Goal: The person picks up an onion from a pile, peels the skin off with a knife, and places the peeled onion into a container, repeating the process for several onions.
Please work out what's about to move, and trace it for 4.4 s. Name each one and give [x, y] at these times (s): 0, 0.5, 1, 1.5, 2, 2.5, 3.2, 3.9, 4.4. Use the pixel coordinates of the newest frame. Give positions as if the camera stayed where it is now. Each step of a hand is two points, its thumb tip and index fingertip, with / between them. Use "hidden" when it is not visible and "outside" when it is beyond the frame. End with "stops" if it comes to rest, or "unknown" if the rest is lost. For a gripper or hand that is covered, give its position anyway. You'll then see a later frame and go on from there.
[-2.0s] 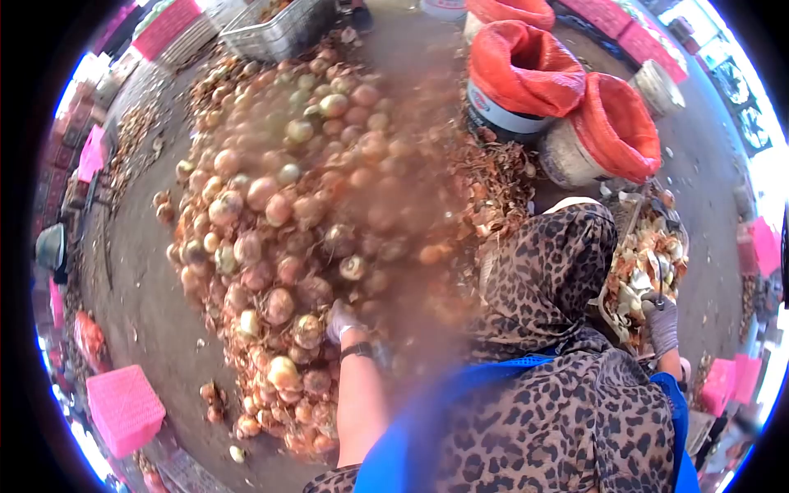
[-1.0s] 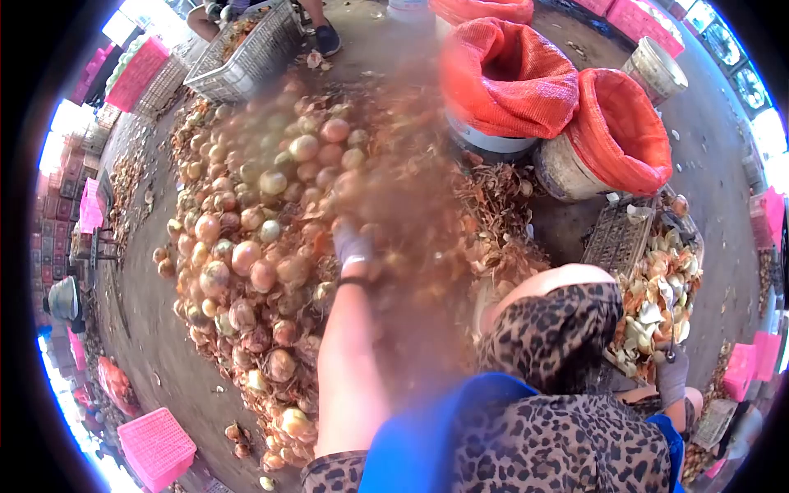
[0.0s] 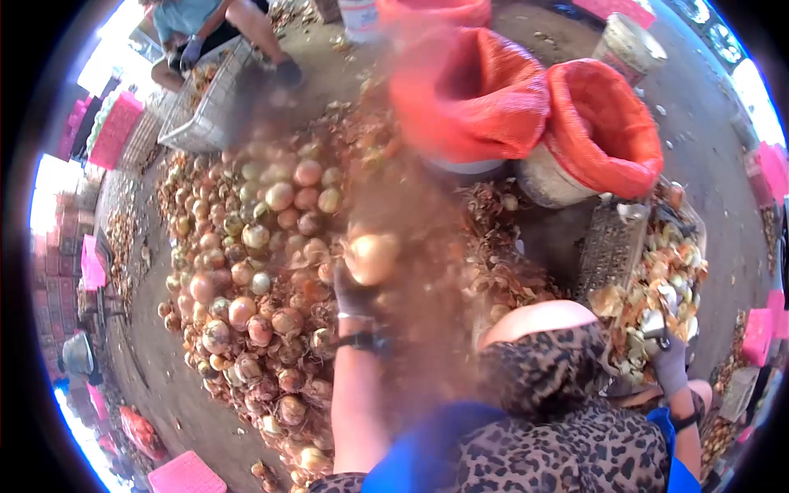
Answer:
small curved knife: [663, 323] [690, 339] [717, 356] [699, 353] [693, 341] [692, 339] [690, 338] [688, 328] [679, 329]
large yellow onion: [371, 258] [691, 313] [713, 345] [727, 320] [707, 315] [703, 318] [707, 311] [681, 305] [705, 321]
left hand: [347, 258]/[361, 245] [696, 285]/[696, 281] [694, 370]/[706, 354] [731, 322]/[727, 309] [717, 311]/[709, 294] [714, 298]/[710, 298] [716, 314]/[708, 292] [685, 276]/[694, 280] [717, 305]/[714, 296]
right hand: [649, 342]/[651, 337] [685, 344]/[684, 310] [714, 363]/[711, 355] [690, 367]/[696, 358] [688, 357]/[685, 352] [689, 357]/[686, 354] [683, 359]/[681, 357] [694, 349]/[693, 343] [668, 355]/[671, 343]

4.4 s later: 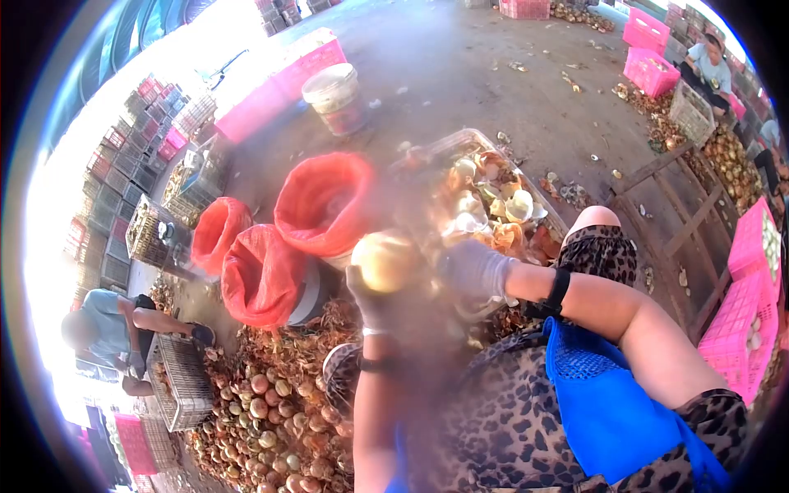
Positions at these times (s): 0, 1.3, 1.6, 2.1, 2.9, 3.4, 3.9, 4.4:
small curved knife: [432, 260] hidden [458, 243] [472, 236] [489, 228] hidden hidden hidden
large yellow onion: [383, 261] [421, 248] [427, 246] [421, 251] [425, 251] [395, 238] [389, 241] [428, 243]
left hand: [352, 259]/[381, 236] [365, 243]/[411, 222] [396, 237]/[428, 221] [412, 251]/[425, 228] [413, 255]/[432, 231] [399, 244]/[394, 224] [362, 247]/[396, 220] [434, 246]/[428, 229]
right hand: [444, 282]/[445, 270] [461, 247]/[453, 225] [460, 250]/[448, 215] [460, 256]/[445, 222] [487, 247]/[478, 227] [428, 247]/[427, 217] [439, 226]/[434, 217] [461, 238]/[454, 235]

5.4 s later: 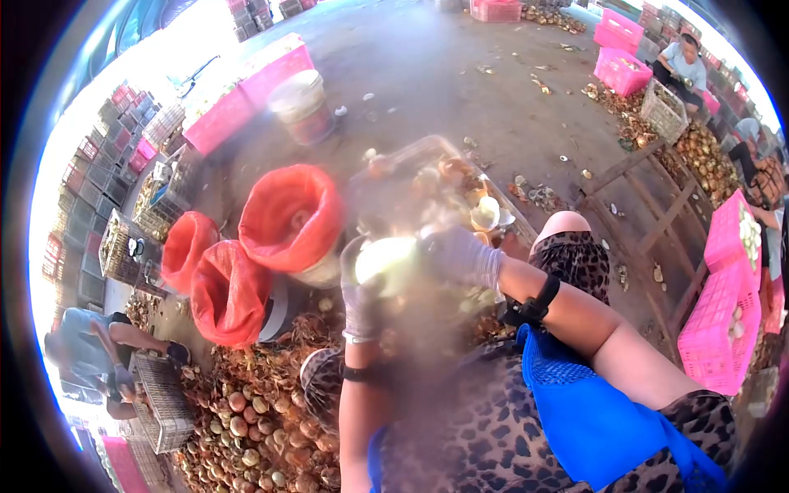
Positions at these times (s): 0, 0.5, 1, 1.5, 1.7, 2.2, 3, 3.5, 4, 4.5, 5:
small curved knife: hidden [446, 236] [489, 182] [455, 208] [440, 226] [462, 234] [455, 236] [451, 243] [493, 187] [495, 156] [499, 158]
large yellow onion: [387, 264] [399, 269] [397, 265] [354, 265] [323, 257] [261, 279] hidden hidden hidden hidden hidden
handful of onion skins: hidden hidden hidden hidden hidden hidden [349, 439] [361, 401] [339, 208] hidden hidden
left hand: [379, 275]/[367, 238] [362, 256]/[391, 244] [402, 269]/[390, 247] [317, 270]/[349, 248] [287, 266]/[318, 241] [298, 355]/[301, 348] [346, 435]/[343, 437] [358, 397]/[357, 396] [343, 212]/[341, 191] [390, 217]/[393, 191] [407, 169]/[401, 169]
right hand: [433, 263]/[430, 260] [440, 275]/[438, 276] [472, 238]/[467, 238] [466, 218]/[466, 207] [452, 244]/[452, 226] [462, 251]/[455, 229] [454, 252]/[453, 231] [453, 251]/[453, 242] [480, 198]/[477, 193] [486, 174]/[480, 168] [492, 166]/[486, 160]

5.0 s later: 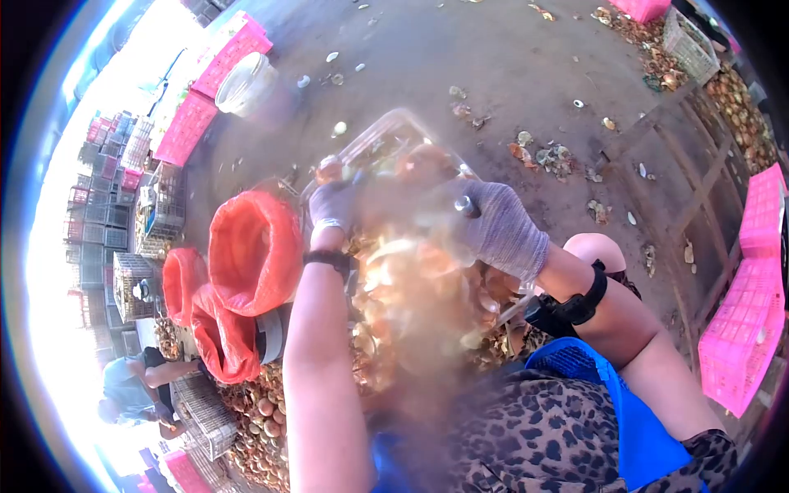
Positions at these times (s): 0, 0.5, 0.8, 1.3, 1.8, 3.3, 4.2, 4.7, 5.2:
small curved knife: [459, 203] [452, 226] [462, 203] [474, 206] [484, 208] [397, 328] hidden hidden hidden
left hand: [353, 188]/[347, 186] [300, 232]/[301, 234] [349, 191]/[349, 192] [225, 378]/[227, 379] [414, 313]/[393, 275] outside [364, 478]/[369, 476] [357, 438]/[346, 446] [337, 463]/[333, 465]
right hand: [446, 223]/[435, 212] [455, 243]/[452, 243] [455, 211]/[441, 196] [475, 233]/[473, 222] [475, 223]/[473, 215] [400, 332]/[399, 324] [419, 318]/[412, 309] [423, 311]/[418, 304] [427, 304]/[421, 298]

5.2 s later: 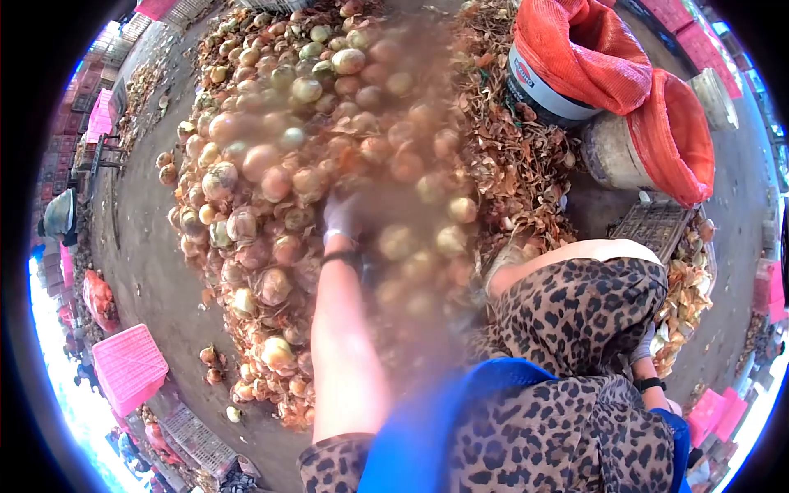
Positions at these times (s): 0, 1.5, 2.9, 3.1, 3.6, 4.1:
small curved knife: hidden hidden hidden hidden [686, 360] [705, 375]
left hand: [362, 195]/[344, 184] [337, 259]/[312, 254] [392, 265]/[383, 254] [413, 265]/[397, 262] [515, 220]/[519, 198] [731, 331]/[745, 299]
right hand: [634, 313]/[632, 304] [634, 310]/[634, 298] [630, 313]/[628, 304] [631, 312]/[630, 303] [681, 359]/[681, 353] [693, 376]/[694, 371]

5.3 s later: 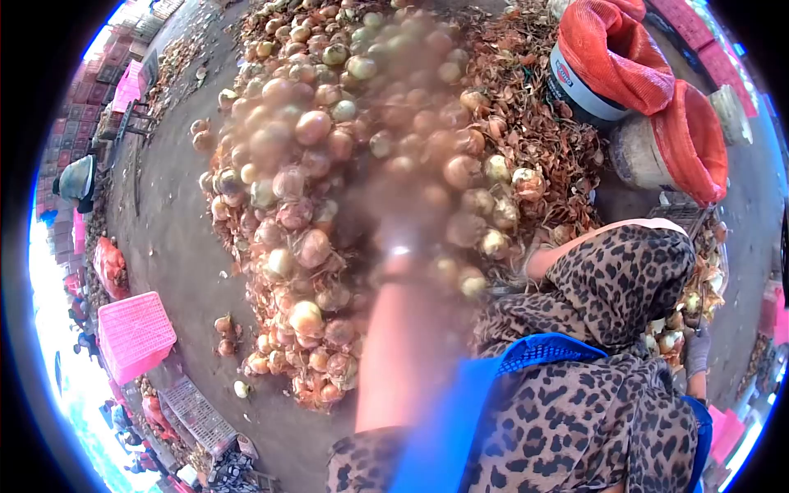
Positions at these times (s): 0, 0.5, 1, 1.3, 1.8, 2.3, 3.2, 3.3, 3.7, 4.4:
small curved knife: [700, 316] [691, 329] [696, 313] [682, 317] [687, 319] [685, 315] [685, 307] [686, 305] [673, 318] [680, 314]
golden onion: [306, 318] [306, 318] [306, 318] [306, 318] [306, 318] [306, 318] [306, 318] [303, 318] [347, 286] [442, 252]
left hand: [423, 212]/[414, 205] [379, 209]/[375, 204] [307, 233]/[292, 231] [349, 225]/[327, 229] [317, 222]/[312, 222] [397, 182]/[394, 169] [377, 275]/[361, 269] [313, 289]/[304, 291] [337, 294]/[337, 287] [364, 256]/[351, 251]
right hand: [686, 329]/[688, 323] [681, 340]/[682, 334] [684, 323]/[685, 319] [676, 325]/[677, 317] [677, 329]/[679, 323] [673, 323]/[673, 317] [674, 314]/[674, 310] [677, 311]/[677, 307] [665, 322]/[666, 316] [670, 318]/[670, 313]

